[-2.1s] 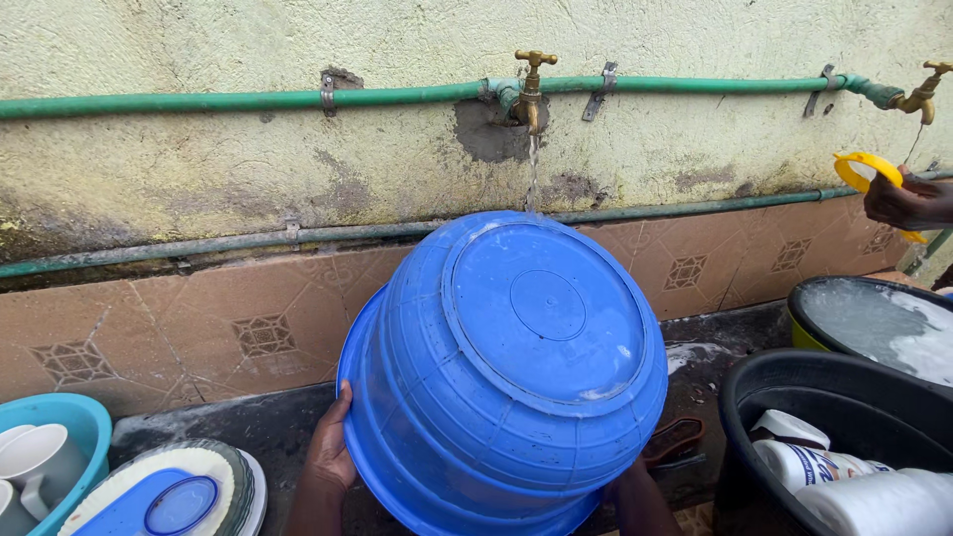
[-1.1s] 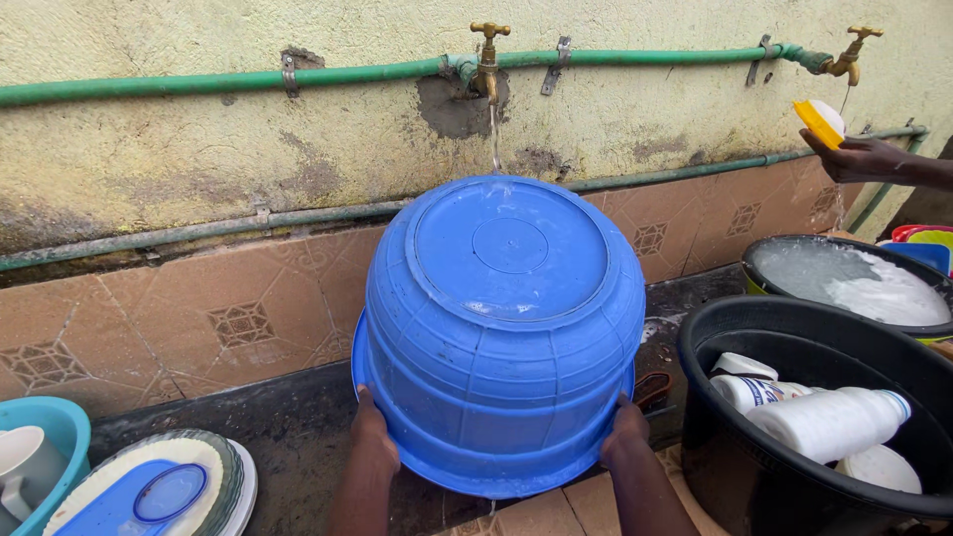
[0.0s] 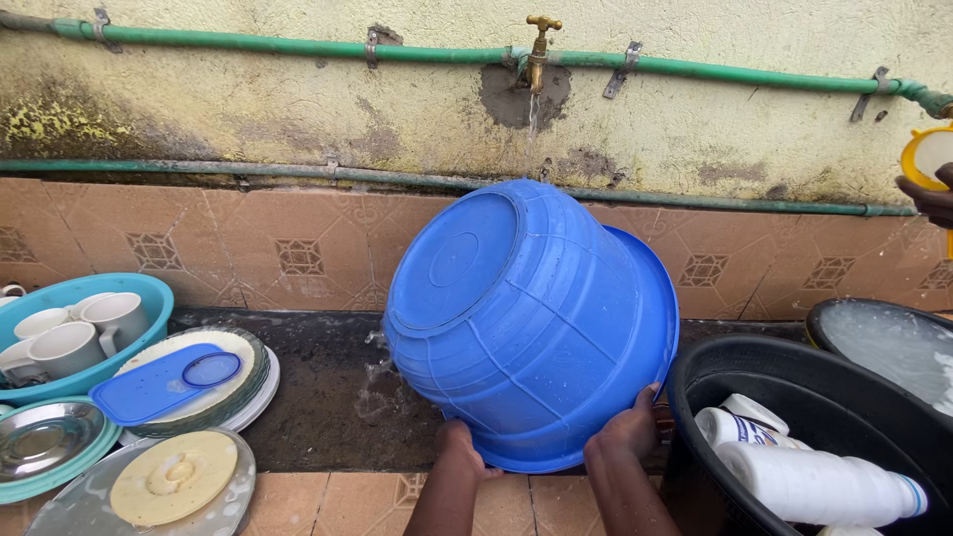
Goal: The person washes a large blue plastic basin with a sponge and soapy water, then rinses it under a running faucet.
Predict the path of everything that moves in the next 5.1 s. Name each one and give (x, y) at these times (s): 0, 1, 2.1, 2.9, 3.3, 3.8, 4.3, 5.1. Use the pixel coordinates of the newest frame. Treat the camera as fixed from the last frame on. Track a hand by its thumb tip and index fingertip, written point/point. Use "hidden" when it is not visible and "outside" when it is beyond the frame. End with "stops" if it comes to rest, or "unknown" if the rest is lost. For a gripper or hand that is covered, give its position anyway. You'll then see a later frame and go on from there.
large blue plastic basin: (530, 328) (484, 296) (476, 252) (443, 259) (465, 269) (486, 281) (473, 241) (451, 177)
left hand: (457, 417)/(478, 428) (476, 188)/(474, 192) (485, 175)/(478, 185) (365, 211)/(360, 220) (519, 147)/(517, 154) (526, 138)/(525, 151) (438, 153)/(427, 160) (402, 337)/(353, 306)
right hand: (659, 381)/(639, 390) (537, 192)/(558, 208) (489, 187)/(511, 190) (536, 168)/(539, 198) (527, 173)/(543, 188) (552, 198)/(571, 225) (481, 171)/(508, 170) (499, 322)/(497, 347)

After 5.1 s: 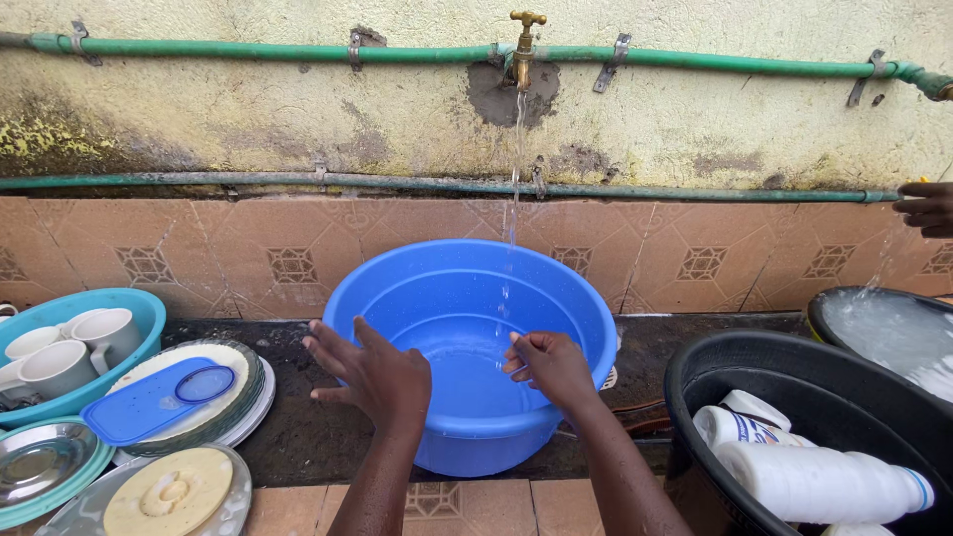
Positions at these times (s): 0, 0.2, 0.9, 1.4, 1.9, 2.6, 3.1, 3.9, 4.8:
left hand: (410, 356)/(357, 327) (444, 302)/(433, 280) (520, 173)/(525, 183) (508, 171)/(519, 166) (494, 156)/(501, 144) (488, 169)/(505, 169) (503, 170)/(521, 160) (554, 48)/(542, 71) (553, 41)/(541, 68)
right hand: (511, 335)/(510, 360) (526, 282)/(511, 285) (526, 182)/(529, 181) (528, 171)/(515, 165) (534, 169)/(518, 164) (534, 179)/(520, 180) (536, 179)/(525, 172) (505, 138)/(501, 153) (496, 154)/(501, 168)

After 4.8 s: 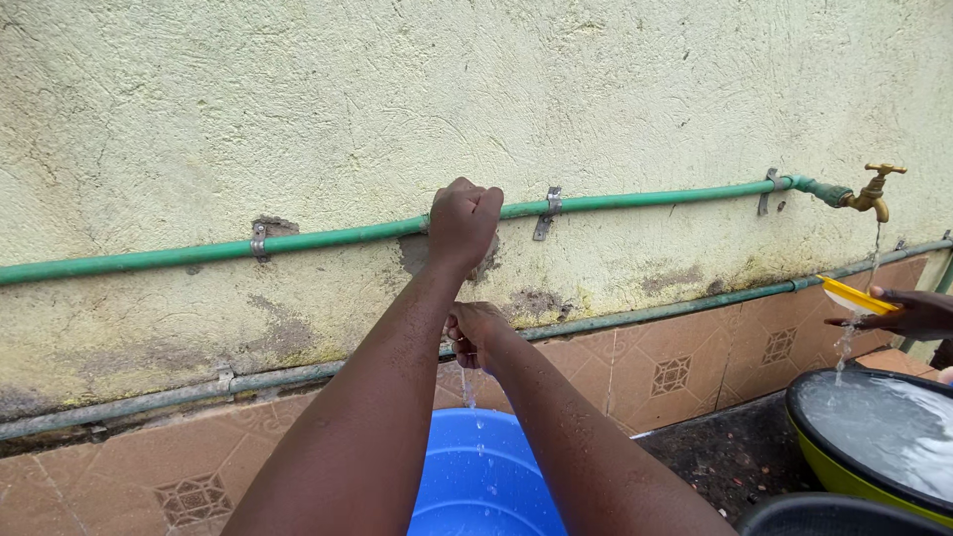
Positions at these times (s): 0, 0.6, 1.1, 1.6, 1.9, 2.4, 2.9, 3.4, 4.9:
large blue plastic basin: (476, 488) (476, 488) outside outside outside outside outside outside outside
brass faucet handle: (469, 197) (457, 203) (494, 202) stops
left hand: (491, 193)/(482, 220) (466, 233)/(461, 198) outside outside outside outside outside outside outside
right hand: (445, 306)/(455, 324) (476, 377)/(492, 377) (512, 517)/(535, 496) outside/(589, 493) outside/(494, 505) outside/(229, 484) outside unknown

